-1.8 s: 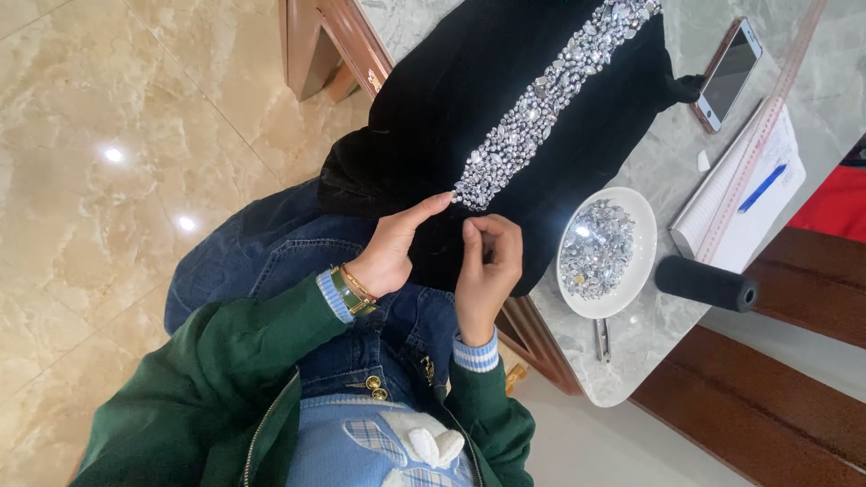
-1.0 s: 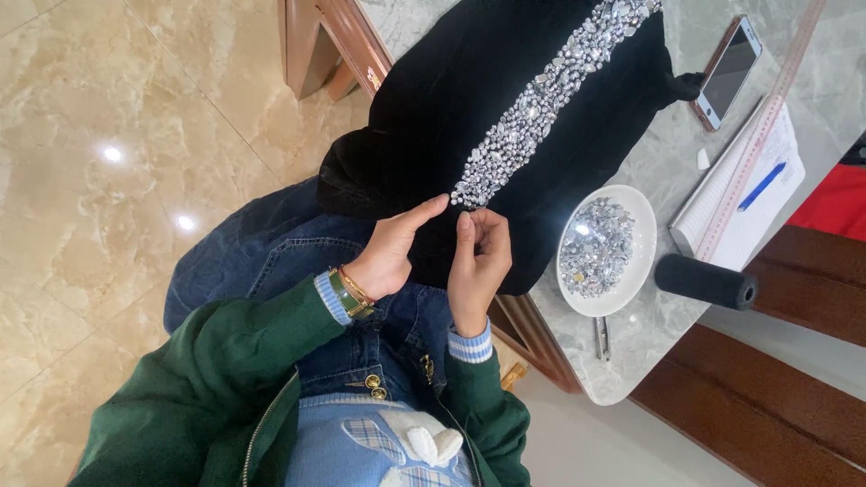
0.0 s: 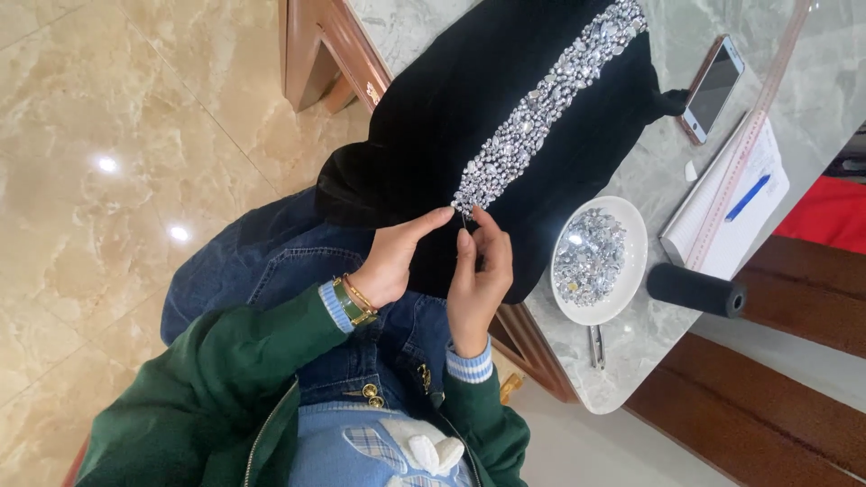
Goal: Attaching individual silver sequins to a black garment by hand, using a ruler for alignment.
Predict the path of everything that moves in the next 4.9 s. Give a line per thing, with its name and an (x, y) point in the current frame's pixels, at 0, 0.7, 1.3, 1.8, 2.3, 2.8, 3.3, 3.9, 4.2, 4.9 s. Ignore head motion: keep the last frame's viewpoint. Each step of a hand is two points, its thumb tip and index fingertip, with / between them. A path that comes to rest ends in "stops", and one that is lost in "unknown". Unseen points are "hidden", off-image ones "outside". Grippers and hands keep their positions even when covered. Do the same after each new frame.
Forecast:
thin sewing needle: (464, 222) (467, 225) (466, 226) (466, 226) (464, 227) (473, 231) (483, 236) hidden hidden hidden
left hand: (457, 218)/(439, 204) (460, 221)/(442, 191) (457, 224)/(443, 193) (460, 225)/(441, 193) (461, 226)/(447, 210) (461, 231)/(442, 212) (457, 225)/(438, 201) (442, 218)/(414, 190) (441, 221)/(418, 196) (438, 207)/(427, 188)
right hand: (471, 228)/(475, 212) (465, 236)/(474, 209) (465, 235)/(473, 212) (468, 233)/(474, 217) (458, 235)/(480, 220) (470, 219)/(466, 218) (519, 234)/(504, 241) (666, 391)/(674, 368) (551, 320)/(578, 287) (450, 369)/(445, 373)

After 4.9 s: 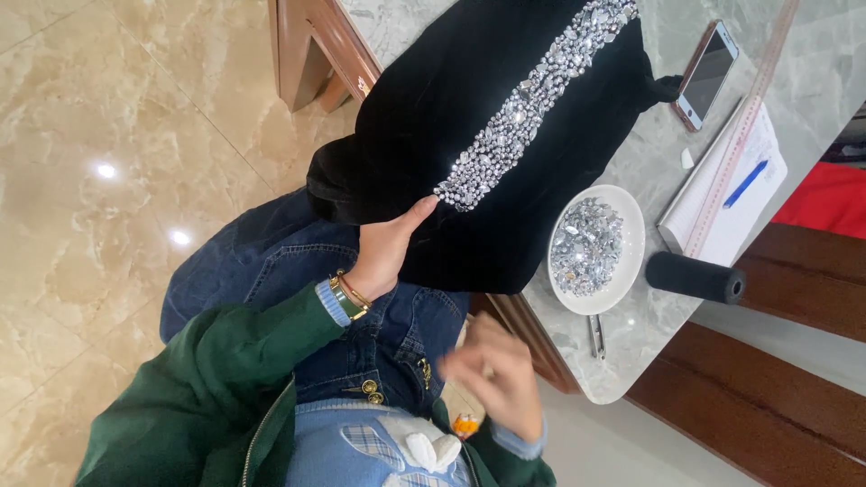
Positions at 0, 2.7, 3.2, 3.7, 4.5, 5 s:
black velvet garment with silver sequin band: (480, 139) (447, 85) (474, 112) (491, 138) (490, 140) (493, 126)
left hand: (434, 201)/(423, 183) (423, 175)/(421, 169) (431, 182)/(420, 180) (441, 190)/(442, 202) (443, 191)/(446, 202) (444, 182)/(448, 186)

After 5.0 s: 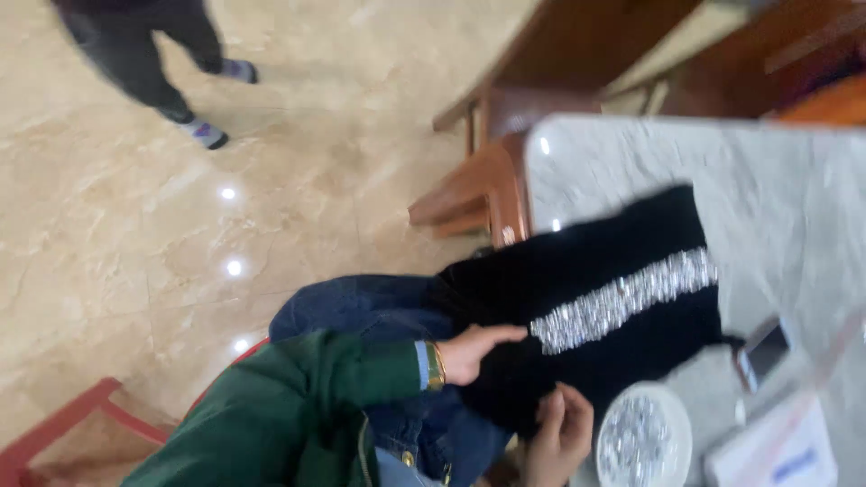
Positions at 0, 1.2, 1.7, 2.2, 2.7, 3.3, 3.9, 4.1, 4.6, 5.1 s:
left hand: (525, 333)/(524, 338) (518, 343)/(511, 336) (514, 349)/(508, 341) (516, 352)/(512, 339) (523, 357)/(518, 341) (510, 351)/(510, 340) (508, 361)/(506, 340) (510, 361)/(509, 341) (512, 360)/(509, 341) (514, 355)/(512, 340)
right hand: (560, 397)/(560, 389) (530, 363)/(532, 357) (531, 358)/(533, 354) (532, 354)/(535, 350) stops

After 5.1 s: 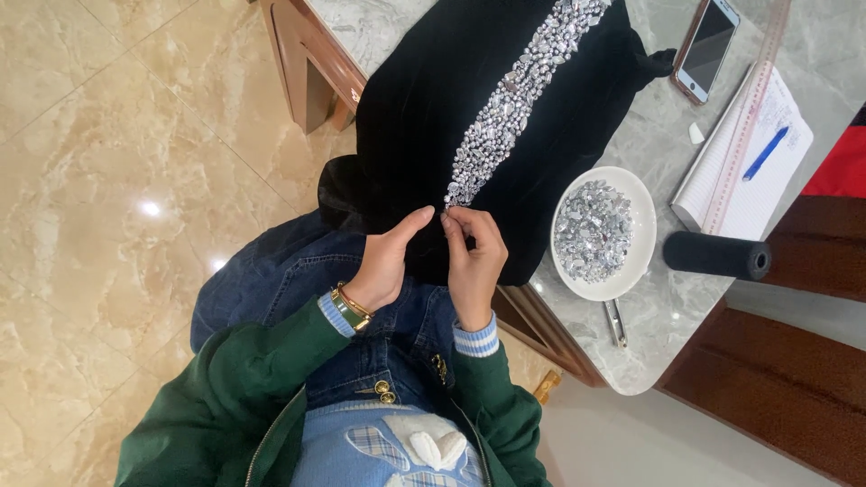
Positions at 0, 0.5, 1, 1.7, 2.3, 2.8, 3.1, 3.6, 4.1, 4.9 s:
left hand: (429, 223)/(425, 207) (430, 224)/(426, 207) (425, 220)/(420, 204) (426, 215)/(423, 205) (422, 214)/(420, 204) (416, 213)/(421, 202) (412, 204)/(414, 195) (423, 215)/(426, 202) (420, 211)/(425, 206) (412, 197)/(422, 194)
right hand: (446, 216)/(446, 209) (456, 212)/(459, 194) (524, 247)/(512, 250) (444, 240)/(457, 224) (414, 324)/(410, 325) (419, 367)/(415, 370) (408, 376)/(411, 385) (456, 314)/(465, 284) (451, 205)/(452, 201) (467, 236)/(476, 212)

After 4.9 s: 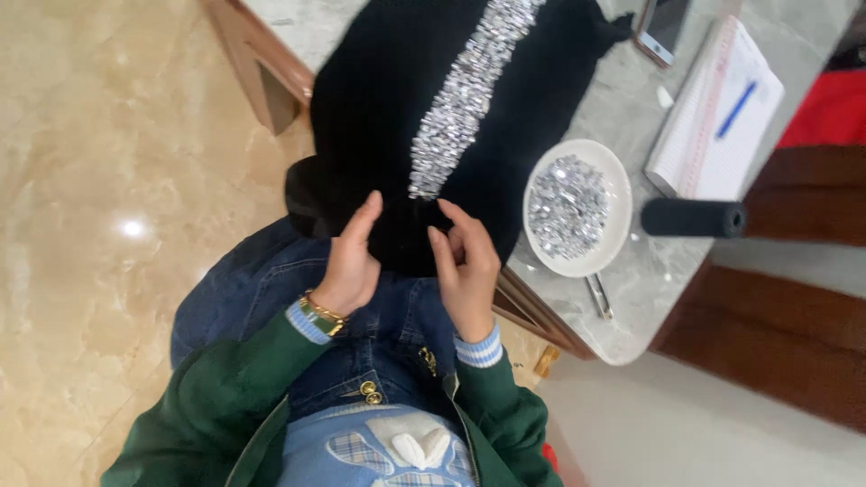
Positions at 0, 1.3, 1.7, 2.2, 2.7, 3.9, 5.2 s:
small silver sequin: hidden (554, 228) (394, 202) (395, 201) (397, 199) (404, 202) hidden
left hand: (377, 193)/(389, 189) (376, 201)/(376, 193) (380, 204)/(376, 185) (390, 202)/(396, 192) (390, 205)/(394, 201) (397, 196)/(398, 198) (399, 213)/(397, 199)
right hand: (435, 228)/(442, 203) (556, 231)/(560, 230) (396, 201)/(393, 196) (398, 205)/(397, 180) (407, 212)/(404, 211) (426, 208)/(417, 200) (406, 216)/(402, 219)

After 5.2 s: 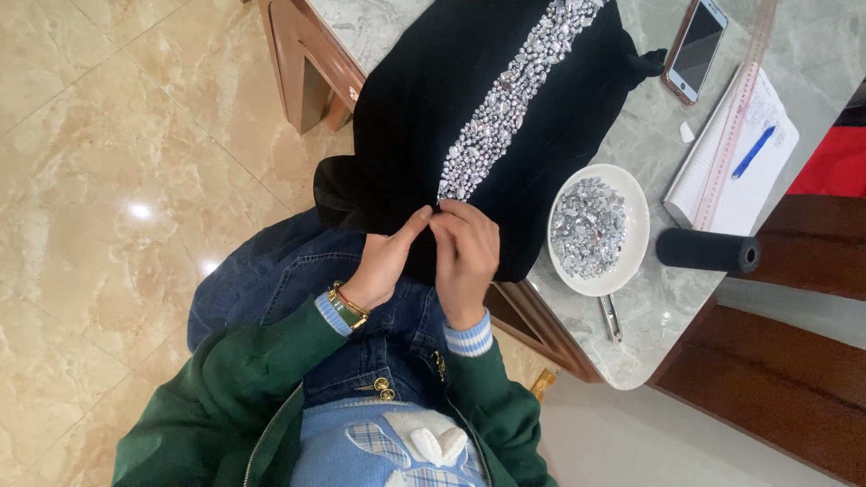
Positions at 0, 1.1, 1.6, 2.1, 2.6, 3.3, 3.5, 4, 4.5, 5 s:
thin sewing needle: hidden hidden (447, 318) (442, 317) (455, 307) (446, 309) hidden hidden hidden (423, 209)
small silver sequin: hidden hidden (430, 213) (422, 204) (428, 205) (427, 201) (425, 200) (425, 200) (413, 196) (417, 201)
left hand: (427, 216)/(425, 203) (420, 204)/(416, 203) (411, 209)/(414, 203) (411, 208)/(411, 197) (406, 197)/(414, 195) (419, 210)/(416, 199) (413, 212)/(415, 203) (415, 221)/(410, 211) (413, 183)/(410, 189) (415, 197)/(413, 196)
right hand: (437, 219)/(433, 221) (414, 233)/(414, 233) (445, 324)/(447, 327) (441, 323)/(442, 328) (458, 312)/(456, 314) (450, 314)/(448, 316) (484, 285)/(483, 286) (436, 223)/(439, 214) (441, 211)/(441, 197) (426, 215)/(427, 214)

